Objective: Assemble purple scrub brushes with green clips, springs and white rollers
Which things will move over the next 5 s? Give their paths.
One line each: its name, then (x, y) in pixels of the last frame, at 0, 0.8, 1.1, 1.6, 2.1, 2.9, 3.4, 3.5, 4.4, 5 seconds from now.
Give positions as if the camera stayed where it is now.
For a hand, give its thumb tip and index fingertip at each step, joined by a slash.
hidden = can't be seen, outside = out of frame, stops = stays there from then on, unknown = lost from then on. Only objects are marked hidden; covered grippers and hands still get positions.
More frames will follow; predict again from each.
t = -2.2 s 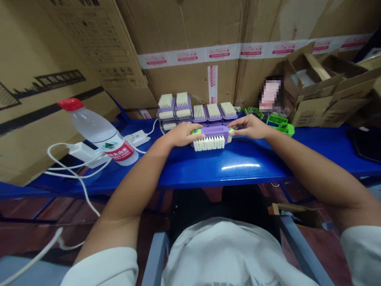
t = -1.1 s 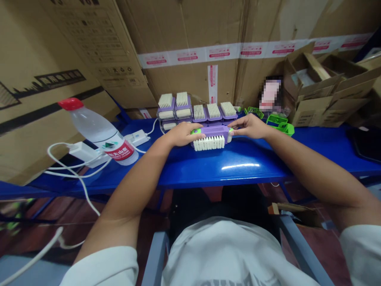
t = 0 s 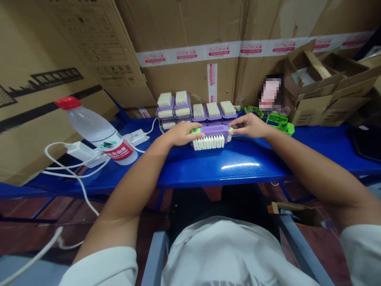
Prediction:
right hand: (227, 135)/(225, 130) (227, 135)/(225, 130) (228, 136)/(225, 130) (227, 135)/(225, 130) (228, 135)/(225, 130) (227, 135)/(225, 130) (227, 136)/(226, 130) (227, 136)/(226, 128) (227, 136)/(228, 132) (235, 132)/(227, 129)

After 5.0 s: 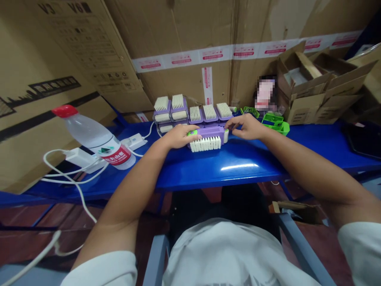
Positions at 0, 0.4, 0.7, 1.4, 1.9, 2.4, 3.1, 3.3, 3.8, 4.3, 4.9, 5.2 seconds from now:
purple scrub brush with white bristles: (207, 138) (207, 138) (207, 138) (207, 138) (206, 138) (205, 139) (205, 139) (204, 139) (204, 140) (205, 139) (206, 146) (207, 146)
left hand: (201, 137)/(199, 130) (201, 137)/(200, 130) (201, 137)/(199, 129) (201, 136)/(200, 130) (201, 134)/(200, 132) (199, 132)/(195, 140) (199, 132)/(196, 140) (200, 132)/(196, 140) (200, 132)/(195, 140) (199, 132)/(194, 140) (198, 148)/(204, 131) (197, 152)/(205, 133)
right hand: (232, 133)/(223, 131) (238, 122)/(231, 113) (250, 108)/(245, 102) (257, 104)/(255, 104) (262, 97)/(258, 105) (268, 90)/(263, 101) (261, 93)/(259, 103) (260, 97)/(258, 105) (263, 95)/(260, 102) (242, 104)/(242, 109) (234, 108)/(241, 105) (235, 106)/(241, 105)

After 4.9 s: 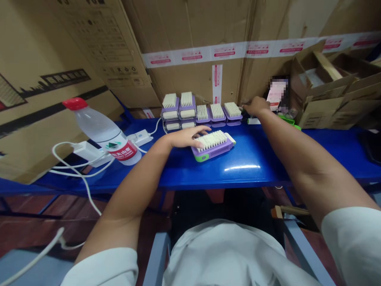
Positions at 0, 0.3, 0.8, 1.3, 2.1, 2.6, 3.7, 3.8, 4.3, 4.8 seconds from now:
clear plastic cover: hidden hidden (252, 97) (243, 118) (245, 131) (245, 131) (246, 135) (245, 135) (242, 136) (239, 137)
left hand: (205, 148)/(211, 130) (203, 152)/(212, 132) (199, 145)/(210, 132) (203, 131)/(206, 130) (200, 152)/(204, 139) (204, 150)/(204, 139) (198, 155)/(204, 140) (199, 155)/(204, 140) (202, 153)/(204, 138) (202, 153)/(205, 137)
right hand: (243, 108)/(250, 105) (243, 106)/(249, 105) (251, 93)/(255, 90) (241, 112)/(239, 111) (237, 127)/(241, 128) (245, 143)/(238, 129) (247, 146)/(241, 133) (247, 146)/(240, 133) (244, 148)/(237, 133) (240, 147)/(233, 134)

